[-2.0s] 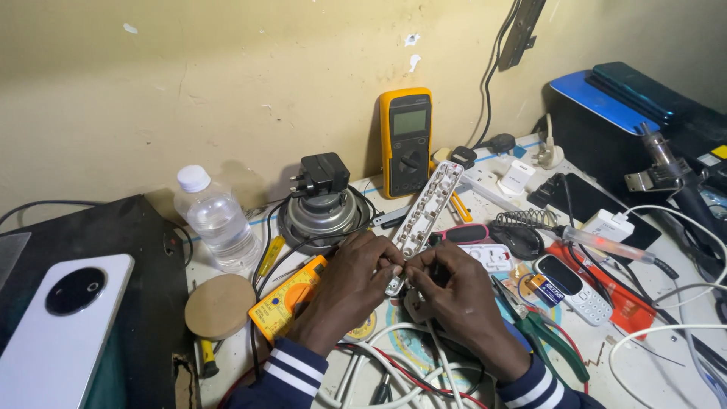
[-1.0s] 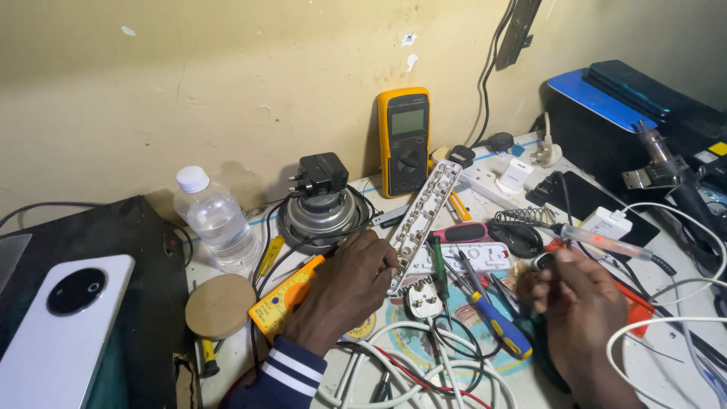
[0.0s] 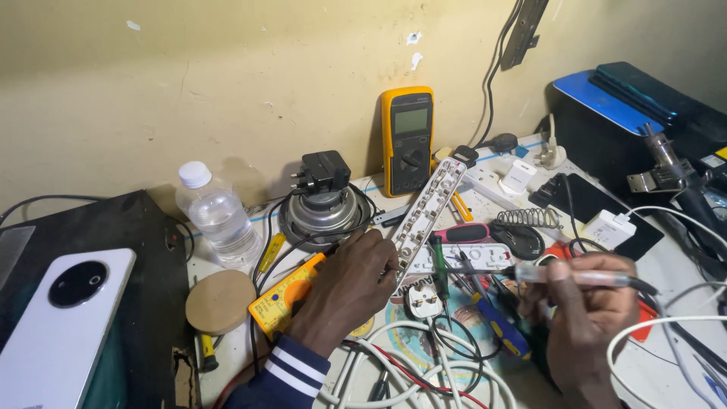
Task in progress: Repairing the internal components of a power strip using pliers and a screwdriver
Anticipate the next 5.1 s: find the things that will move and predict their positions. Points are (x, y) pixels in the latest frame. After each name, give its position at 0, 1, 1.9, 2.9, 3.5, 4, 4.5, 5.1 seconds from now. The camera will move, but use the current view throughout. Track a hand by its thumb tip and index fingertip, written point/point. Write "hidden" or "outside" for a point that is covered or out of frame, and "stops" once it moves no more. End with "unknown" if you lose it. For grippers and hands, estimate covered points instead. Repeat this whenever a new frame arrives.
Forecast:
clear-handled soldering iron: (562, 276) (480, 312) (499, 298) (463, 316) (464, 303) (464, 305) (459, 301) (679, 248)
right hand: (556, 262)/(569, 270) (468, 310)/(463, 297) (473, 295)/(480, 278) (444, 322)/(434, 311) (452, 305)/(438, 300) (450, 306)/(435, 301) (448, 302)/(435, 300) (680, 231)/(681, 244)

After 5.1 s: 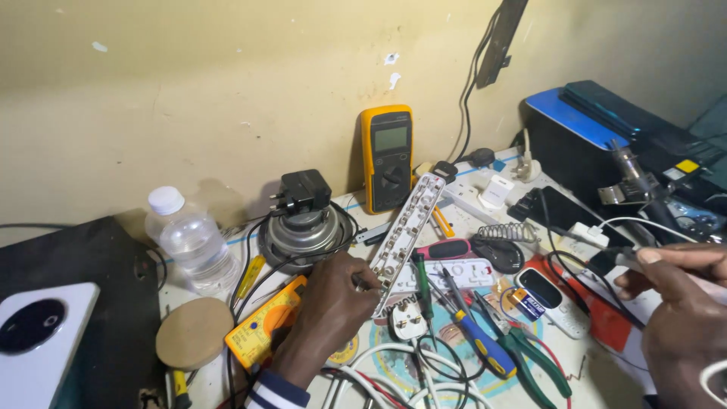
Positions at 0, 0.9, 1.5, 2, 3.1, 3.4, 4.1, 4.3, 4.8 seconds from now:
opened white power strip with brass contacts: (404, 239) (401, 240) (400, 239) (429, 211) (470, 195) (467, 203) (479, 196) (471, 200) (470, 204)
clear-handled soldering iron: (647, 264) (579, 260) stops
left hand: (369, 296)/(378, 297) (369, 293)/(363, 274) (371, 292)/(370, 267) (392, 283)/(376, 240) (393, 304)/(405, 262) (392, 297)/(409, 263) (390, 289)/(397, 276) (393, 293)/(408, 275) (412, 300)/(420, 281)
right hand: (648, 245)/(650, 258) (493, 297)/(514, 297) (416, 285)/(436, 285) (404, 276)/(419, 278) (419, 286)/(441, 283) stops

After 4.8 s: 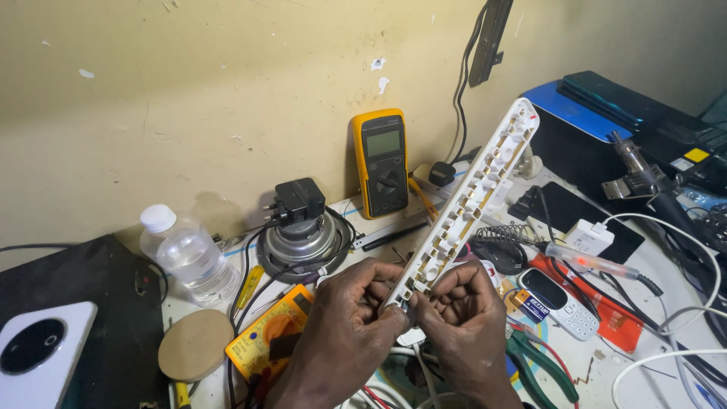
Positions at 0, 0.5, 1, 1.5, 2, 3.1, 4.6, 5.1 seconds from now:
opened white power strip with brass contacts: (465, 208) (483, 202) (499, 197) (492, 199) (458, 204) (459, 202) (450, 238) (455, 238)
left hand: (408, 310)/(415, 290) (414, 298)/(416, 288) (397, 301)/(398, 291) (385, 290)/(394, 298) (392, 285)/(398, 284) (389, 274)/(384, 275) (399, 284)/(413, 268) (400, 288)/(418, 269)
right hand: (416, 299)/(441, 293) (415, 298)/(447, 298) (411, 307)/(442, 310) (401, 311)/(433, 316) (395, 302)/(425, 302) (396, 311)/(419, 306) (433, 273)/(429, 277) (432, 272)/(426, 276)

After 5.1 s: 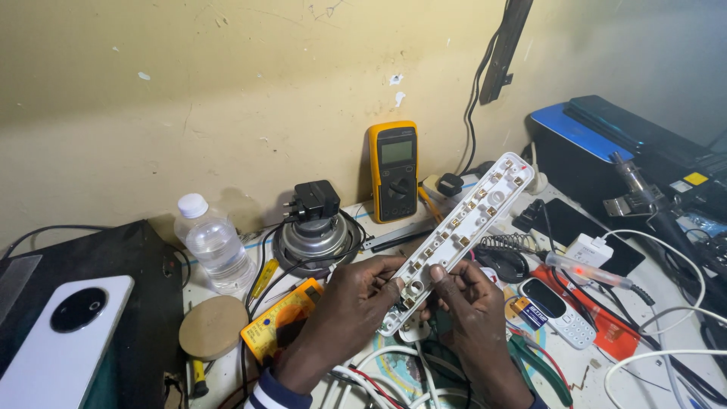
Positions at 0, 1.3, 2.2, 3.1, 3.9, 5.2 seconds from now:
opened white power strip with brass contacts: (457, 240) (456, 225) (438, 226) (439, 229) (404, 253) (402, 261)
left hand: (404, 281)/(422, 266) (389, 290)/(410, 246) (403, 274)/(403, 262) (399, 282)/(398, 269) (375, 281)/(374, 259) (452, 318)/(470, 311)
right hand: (434, 270)/(429, 274) (421, 277)/(419, 279) (413, 276)/(407, 284) (419, 256)/(422, 249) (461, 289)/(457, 285) (529, 356)/(535, 331)

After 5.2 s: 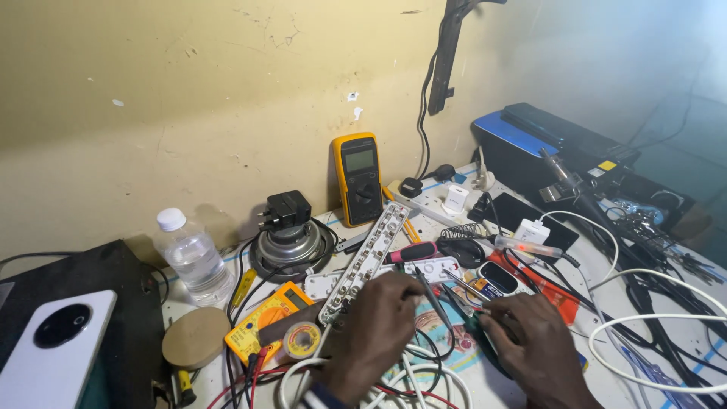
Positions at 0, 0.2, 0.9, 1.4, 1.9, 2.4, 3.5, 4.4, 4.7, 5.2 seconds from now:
black multimeter probe: (429, 293) (419, 276) (381, 301) (330, 290) (327, 302) (321, 309) (275, 284) (340, 320) (359, 334) (366, 344)
red multimeter probe: (460, 301) (460, 299) (453, 307) (492, 242) (467, 273) (412, 331) (430, 310) (433, 331) stops
green-handled pliers: (482, 329) (479, 318) (488, 331) (494, 342) stops
left hand: (411, 299)/(427, 291) (435, 321)/(448, 306) (387, 296)/(405, 274) (340, 288)/(337, 273) (351, 295)/(352, 286) (350, 300)/(356, 292) (301, 276)/(310, 269) (356, 313)/(359, 299) (371, 323)/(376, 302) (374, 334)/(381, 305)
right hand: (482, 327)/(485, 305) (466, 327)/(466, 298) (466, 320)/(464, 306) (496, 242)/(505, 215) (459, 267)/(440, 258) (389, 324)/(392, 317) (403, 306)/(404, 287) (400, 314)/(400, 316) stops

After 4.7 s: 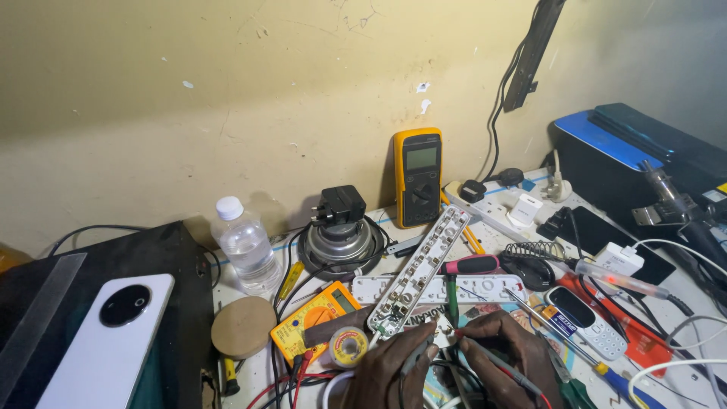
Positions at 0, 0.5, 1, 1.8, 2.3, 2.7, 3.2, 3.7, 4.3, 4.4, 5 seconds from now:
black multimeter probe: (416, 356) (422, 367) (435, 382) (434, 392) (407, 370) (393, 353) (392, 352) (351, 308) (362, 321) (362, 322) (364, 332)
red multimeter probe: (504, 368) (501, 362) (471, 379) (469, 394) (486, 347) (472, 364) (472, 365) (500, 347) (498, 355) stops
white three-pin plug: (443, 333) (443, 333) (443, 333) (451, 316) stops
green screwdriver: (452, 298) (452, 298) (469, 303) (515, 301) (512, 307) stops
left hand: (432, 347)/(436, 321) (432, 358)/(442, 326) (429, 356)/(450, 326) (448, 389)/(468, 362) (436, 350)/(429, 321) (426, 339)/(420, 332) (426, 336)/(419, 334) (377, 296)/(373, 290) (385, 310)/(383, 307) (385, 312)/(383, 308) (386, 319)/(384, 314)
right hand: (463, 341)/(460, 338) (463, 341)/(460, 341) (466, 355)/(439, 355) (449, 333)/(451, 311) (466, 348)/(462, 336) (452, 354)/(464, 357) (450, 359)/(467, 363) (478, 334)/(485, 332) (475, 337)/(488, 350) stops

